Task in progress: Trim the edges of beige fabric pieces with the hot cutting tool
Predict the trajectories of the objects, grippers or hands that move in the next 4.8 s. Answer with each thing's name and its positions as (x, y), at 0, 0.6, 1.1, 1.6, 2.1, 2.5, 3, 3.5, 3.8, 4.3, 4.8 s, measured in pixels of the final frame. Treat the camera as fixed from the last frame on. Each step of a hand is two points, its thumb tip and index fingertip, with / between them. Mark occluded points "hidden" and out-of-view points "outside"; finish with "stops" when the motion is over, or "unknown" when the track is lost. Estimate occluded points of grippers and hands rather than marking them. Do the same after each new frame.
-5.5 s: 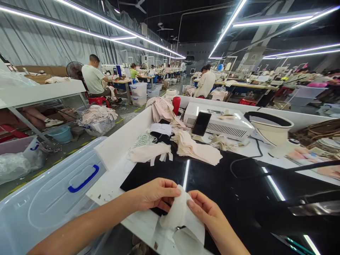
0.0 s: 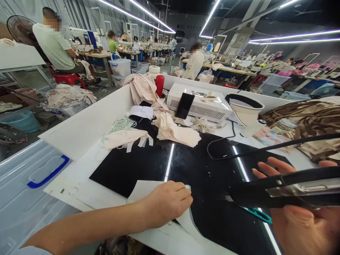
black hot cutting tool: (290, 190) (253, 176) (246, 171) (244, 172) (247, 171) (250, 169) (250, 170) (251, 170) (250, 169) (243, 169) (290, 214)
beige fabric piece: (170, 205) (168, 207) (167, 208) (166, 208) (165, 207) (165, 206) (164, 206) (164, 206) (164, 206) (163, 206) (158, 191)
left hand: (183, 199)/(187, 204) (185, 203)/(188, 202) (185, 202)/(188, 200) (186, 201)/(188, 198) (184, 199)/(188, 197) (183, 197)/(187, 197) (183, 198)/(187, 197) (183, 198)/(187, 196) (183, 199)/(187, 196) (182, 198)/(187, 196) (181, 191)/(186, 189)
right hand: (275, 197)/(315, 159) (228, 165)/(266, 153) (228, 166)/(251, 151) (226, 167)/(245, 152) (226, 168)/(241, 154) (227, 167)/(242, 154) (225, 167)/(239, 154) (223, 167)/(238, 155) (223, 165)/(236, 154) (217, 165)/(230, 154) (265, 203)/(281, 185)

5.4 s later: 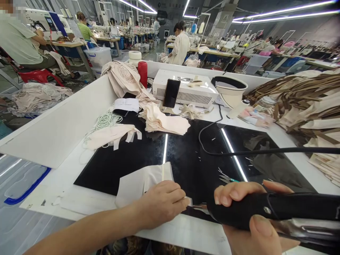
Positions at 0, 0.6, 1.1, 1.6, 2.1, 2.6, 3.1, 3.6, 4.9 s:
black hot cutting tool: (279, 216) (282, 213) (275, 205) (280, 214) (282, 215) (262, 204) (249, 193) (259, 200) (271, 211)
left hand: (186, 202)/(187, 202) (182, 202)/(184, 203) (182, 201)/(183, 202) (181, 201)/(183, 203) (174, 201)/(177, 204) stops
right hand: (253, 210)/(266, 184) (258, 206)/(272, 181) (244, 193)/(261, 176) (247, 203)/(264, 183) (248, 206)/(265, 184) (241, 195)/(260, 177) (221, 184)/(240, 168) (234, 188)/(254, 174) (240, 202)/(257, 182)

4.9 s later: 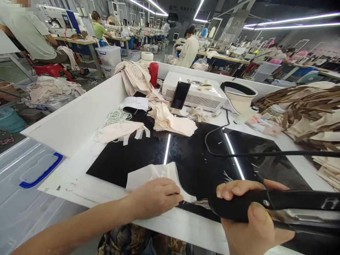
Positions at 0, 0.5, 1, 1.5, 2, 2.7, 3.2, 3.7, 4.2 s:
black hot cutting tool: (282, 210) (287, 206) (278, 185) (267, 167) (276, 172) (266, 174) (264, 172) (266, 178) (265, 183)
beige fabric piece: (158, 178) (158, 178) (160, 177) (168, 183) (162, 194) stops
left hand: (179, 198)/(182, 199) (182, 211)/(182, 211) (178, 223)/(179, 227) (165, 188)/(162, 195) (179, 198)/(188, 186) (176, 194)/(184, 186) (173, 196)/(183, 185) (173, 195)/(188, 184) (174, 197)/(188, 185)
right hand: (251, 199)/(267, 183) (251, 196)/(266, 181) (241, 177)/(258, 166) (235, 162)/(249, 152) (243, 168)/(257, 157) (227, 172)/(240, 159) (229, 174)/(240, 159) (228, 177)/(240, 163) (226, 182)/(238, 165)

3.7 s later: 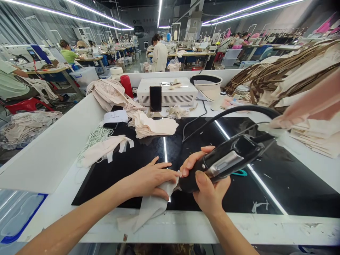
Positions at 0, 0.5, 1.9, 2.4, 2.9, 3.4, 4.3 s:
black hot cutting tool: (222, 161) (221, 166) (208, 185) (207, 179) (206, 175) (190, 150) (194, 156)
left hand: (168, 200)/(179, 183) (168, 201)/(180, 185) (161, 186)/(167, 187) (157, 185)/(161, 188) stops
right hand: (194, 169)/(203, 152) (193, 174)/(201, 155) (194, 192)/(201, 164) unknown

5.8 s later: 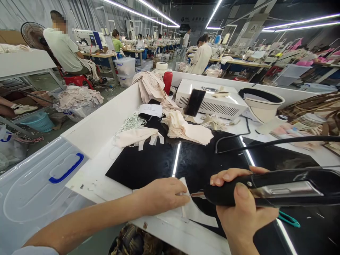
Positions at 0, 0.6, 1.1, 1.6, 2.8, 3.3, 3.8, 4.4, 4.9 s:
black hot cutting tool: (271, 188) (302, 212) (338, 242) hidden (336, 213) (328, 209) outside stops
beige fabric piece: (175, 206) (175, 203) (172, 197) (174, 198) (173, 196) (177, 203) (176, 199) (193, 129) (187, 129)
left hand: (185, 199)/(186, 199) (185, 199)/(189, 200) (190, 210)/(191, 214) (190, 213)/(195, 214) (190, 212)/(195, 213) (189, 203)/(191, 208) (193, 177)/(193, 179) (190, 111)/(192, 110) (183, 118)/(180, 114)
right hand: (234, 179)/(251, 169) (261, 196)/(277, 181) (283, 222)/(298, 205) (285, 219)/(300, 202) (253, 200)/(268, 185) (249, 191)/(283, 177) unknown

